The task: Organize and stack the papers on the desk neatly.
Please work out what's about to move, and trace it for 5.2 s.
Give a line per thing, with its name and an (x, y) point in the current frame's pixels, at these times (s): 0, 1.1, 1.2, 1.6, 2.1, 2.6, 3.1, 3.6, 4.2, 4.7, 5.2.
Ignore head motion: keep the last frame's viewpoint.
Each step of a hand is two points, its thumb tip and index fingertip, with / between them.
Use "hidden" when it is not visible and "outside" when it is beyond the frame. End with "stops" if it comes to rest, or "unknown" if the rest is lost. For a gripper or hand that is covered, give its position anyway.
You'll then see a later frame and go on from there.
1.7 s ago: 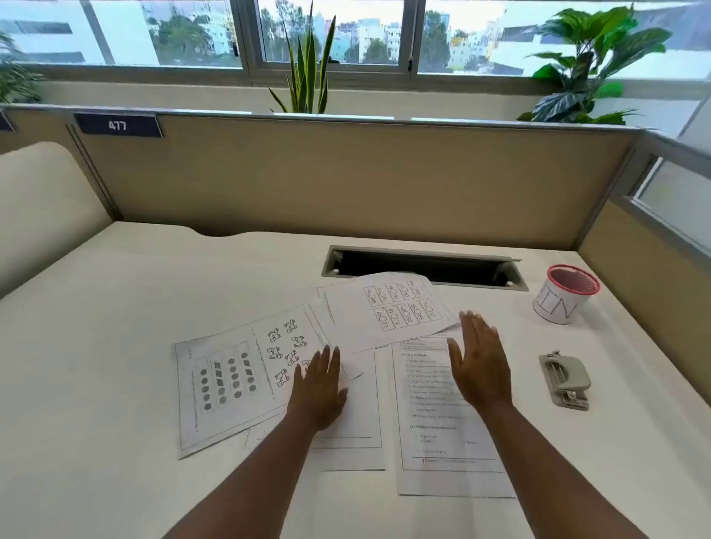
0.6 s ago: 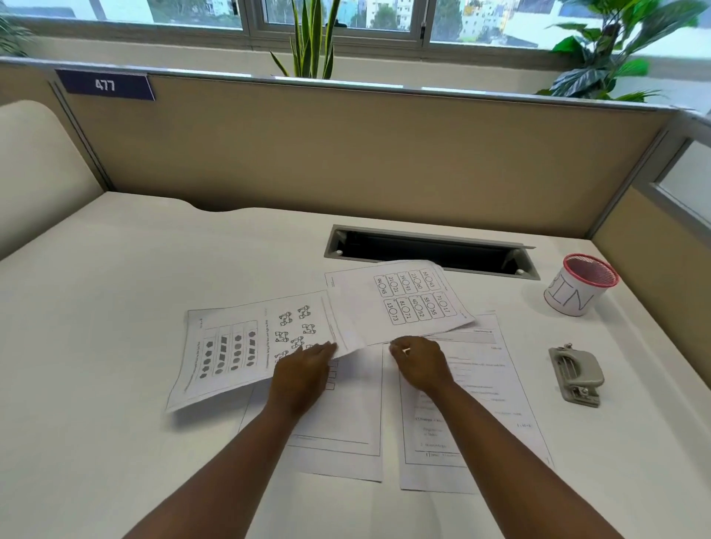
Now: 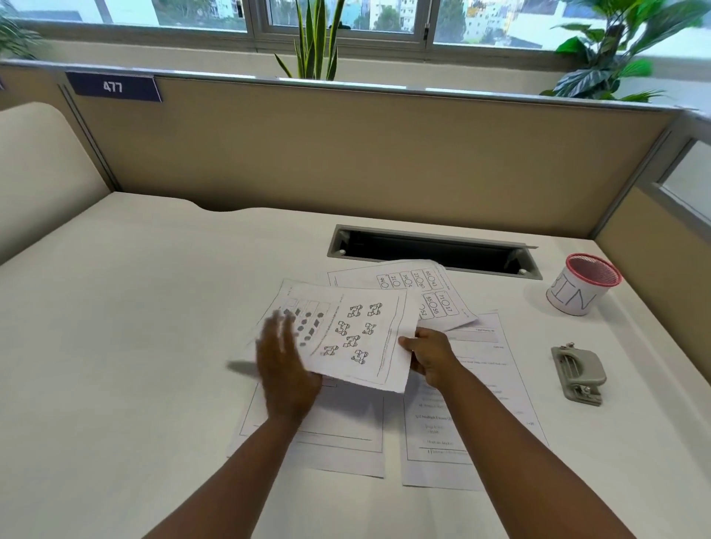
worksheet with shapes and pictures: (339, 333) (342, 343) (342, 343) (349, 349) (354, 353) (338, 358) (321, 304) (299, 310) hidden hidden hidden
number comparison worksheet: (413, 287) (411, 289) (410, 288) (427, 281) (445, 238) (417, 274) (371, 361) (362, 344) (363, 345) (373, 324) (395, 342)
left hand: (308, 363)/(286, 315) (307, 343)/(303, 341) (306, 343)/(303, 341) (308, 342)/(307, 336) (311, 345)/(309, 339) (310, 345)/(308, 339) (328, 338)/(315, 334) (312, 336)/(305, 340) (311, 327)/(311, 333) (338, 302)/(344, 307) (347, 312)/(344, 319)
right hand: (399, 343)/(396, 335) (449, 316)/(450, 318) (447, 313)/(447, 319) (466, 302)/(487, 294) (504, 213)/(499, 216) (470, 202)/(464, 202) (437, 322)/(432, 326) (411, 347)/(427, 329) (414, 331)/(414, 326) (407, 306)/(407, 321) (427, 321)/(426, 321)

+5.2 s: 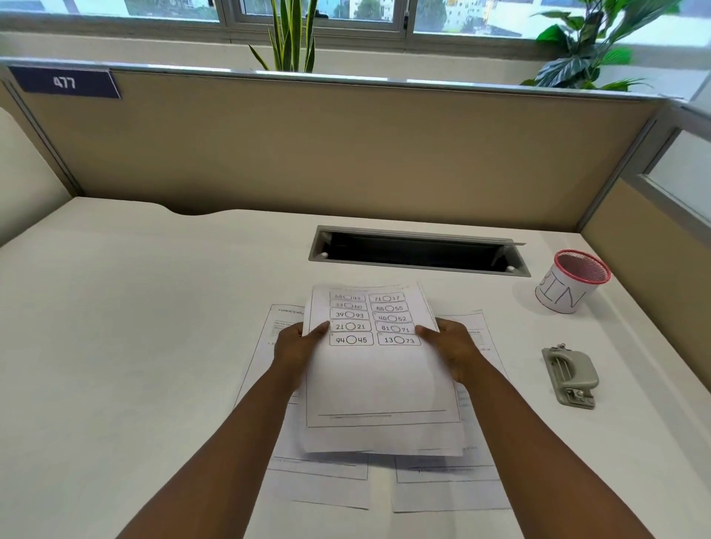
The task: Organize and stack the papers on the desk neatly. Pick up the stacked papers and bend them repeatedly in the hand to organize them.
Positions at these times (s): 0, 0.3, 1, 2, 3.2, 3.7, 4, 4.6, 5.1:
number comparison worksheet: (378, 365) (390, 362) (346, 380) (325, 384) (303, 383) hidden hidden hidden hidden
worksheet with answer boxes: (317, 478) (317, 478) (261, 408) hidden hidden hidden hidden hidden hidden
fill-in-the-blanks text worksheet: (467, 428) (467, 428) (467, 428) (468, 412) (402, 342) (360, 380) (368, 357) (400, 353) (412, 359)
left hand: (329, 322)/(327, 329) (284, 344)/(251, 341) (269, 336)/(269, 338) (285, 356)/(280, 346) (298, 345)/(300, 346) (315, 348)/(312, 344) (318, 324)/(320, 317) (336, 302)/(342, 289) (343, 297)/(351, 294)
right hand: (415, 328)/(413, 327) (430, 334)/(430, 334) (390, 354)/(389, 353) (470, 370)/(526, 367) (456, 300)/(457, 299) (402, 342)/(401, 343) (400, 328)/(403, 327) (433, 307)/(433, 315) (437, 305)/(433, 317)

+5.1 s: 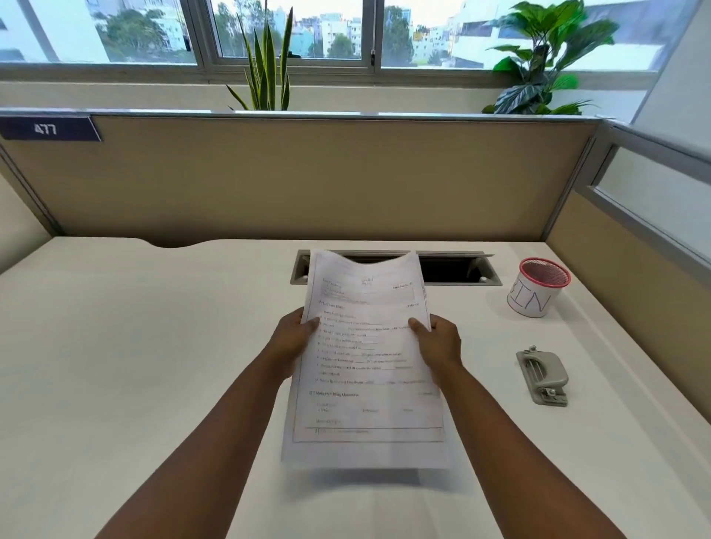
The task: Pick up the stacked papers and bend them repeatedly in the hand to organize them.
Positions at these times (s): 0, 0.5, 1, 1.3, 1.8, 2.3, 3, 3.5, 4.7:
fill-in-the-blanks text worksheet: (366, 358) (371, 312) (369, 312) (370, 309) (343, 282) (361, 345) (379, 359) (380, 310) (369, 309)
left hand: (321, 316)/(329, 312) (337, 297)/(333, 283) (339, 308)/(335, 294) (337, 300)/(333, 291) (322, 282)/(317, 272) (287, 299)/(305, 292) (306, 353)/(305, 346) (320, 321)/(313, 310) (311, 316)/(314, 311)
right hand: (412, 318)/(408, 329) (426, 302)/(424, 300) (419, 313)/(419, 308) (417, 312)/(416, 307) (429, 322)/(423, 329) (423, 343)/(426, 330) (440, 361)/(450, 357) (445, 323)/(448, 317) (446, 340)/(464, 347)

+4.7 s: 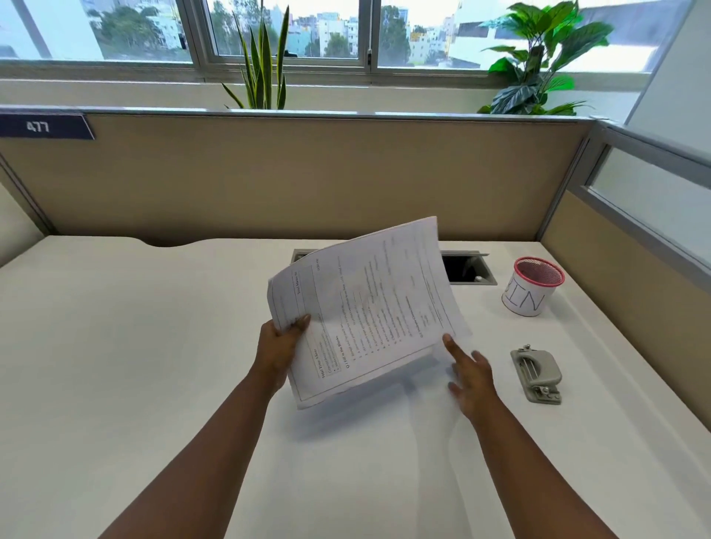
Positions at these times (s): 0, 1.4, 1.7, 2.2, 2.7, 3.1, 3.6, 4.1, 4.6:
fill-in-the-blanks text worksheet: (364, 308) (372, 300) (369, 297) (335, 281) (358, 301) (374, 292) (376, 313) (365, 310) (362, 305)
left hand: (306, 315)/(309, 310) (331, 308)/(331, 299) (329, 304)/(330, 296) (312, 289)/(310, 282) (301, 294)/(300, 282) (296, 298)/(296, 294) (311, 326)/(306, 313) (304, 309)/(304, 302) (323, 324)/(315, 323)
right hand: (441, 338)/(459, 345) (419, 316)/(421, 305) (415, 316)/(417, 304) (408, 337)/(419, 347) (409, 345)/(414, 336) (437, 325)/(441, 322) (433, 343)/(440, 334) (441, 332)/(472, 321) (412, 327)/(405, 325)

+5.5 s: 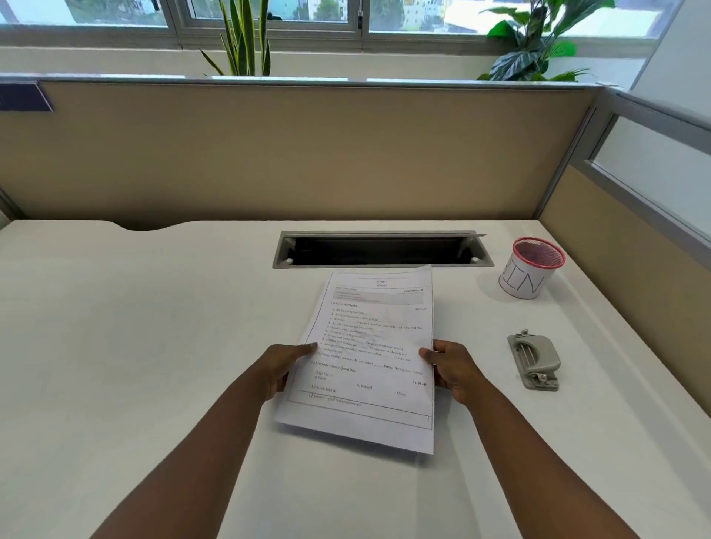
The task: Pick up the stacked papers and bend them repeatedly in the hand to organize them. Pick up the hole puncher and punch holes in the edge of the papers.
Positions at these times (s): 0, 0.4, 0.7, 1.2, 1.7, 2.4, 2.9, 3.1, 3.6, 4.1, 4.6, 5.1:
fill-in-the-blanks text worksheet: (367, 353) (365, 362) (364, 365) (363, 362) (362, 363) (362, 360) (364, 365) stops
grey hole puncher: (534, 360) (534, 360) (534, 360) (529, 357) (497, 352) (442, 350) (441, 351) (442, 351) (438, 351) (431, 352) stops
right hand: (419, 352)/(414, 349) (415, 353)/(410, 355) (454, 328)/(450, 330) (541, 351)/(564, 361) (495, 334)/(498, 350) (444, 339)/(444, 348) (442, 340)/(442, 344) (444, 339)/(443, 344) (435, 341)/(431, 340) (426, 338)/(423, 342) stops

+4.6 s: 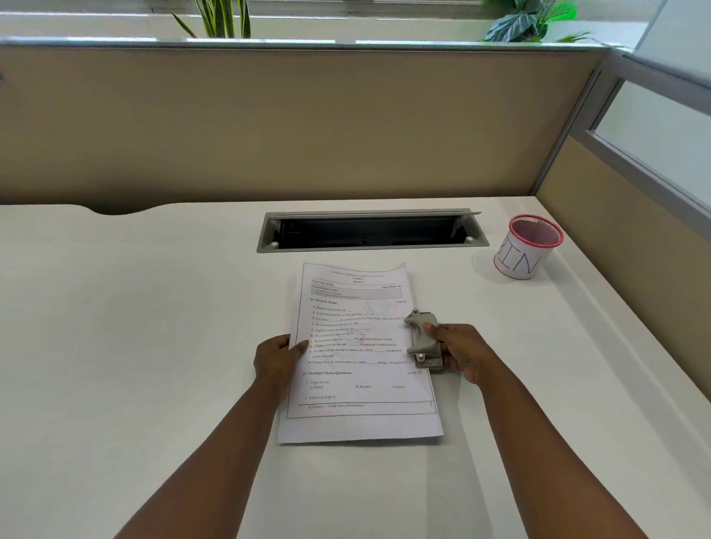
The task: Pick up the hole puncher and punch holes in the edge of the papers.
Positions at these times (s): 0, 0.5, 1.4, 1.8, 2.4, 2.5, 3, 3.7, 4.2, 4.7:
left hand: (308, 344)/(306, 341) (310, 345)/(307, 344) (307, 343)/(293, 328) (377, 363)/(355, 303) (386, 387)/(372, 321) stops
right hand: (421, 327)/(420, 333) (418, 324)/(418, 331) (415, 322)/(425, 338) (415, 324)/(424, 337) (420, 323)/(437, 345) (420, 323)/(439, 346) (440, 295)/(447, 311) (435, 301)/(444, 303) (438, 307)/(445, 304) (440, 294)/(448, 301)

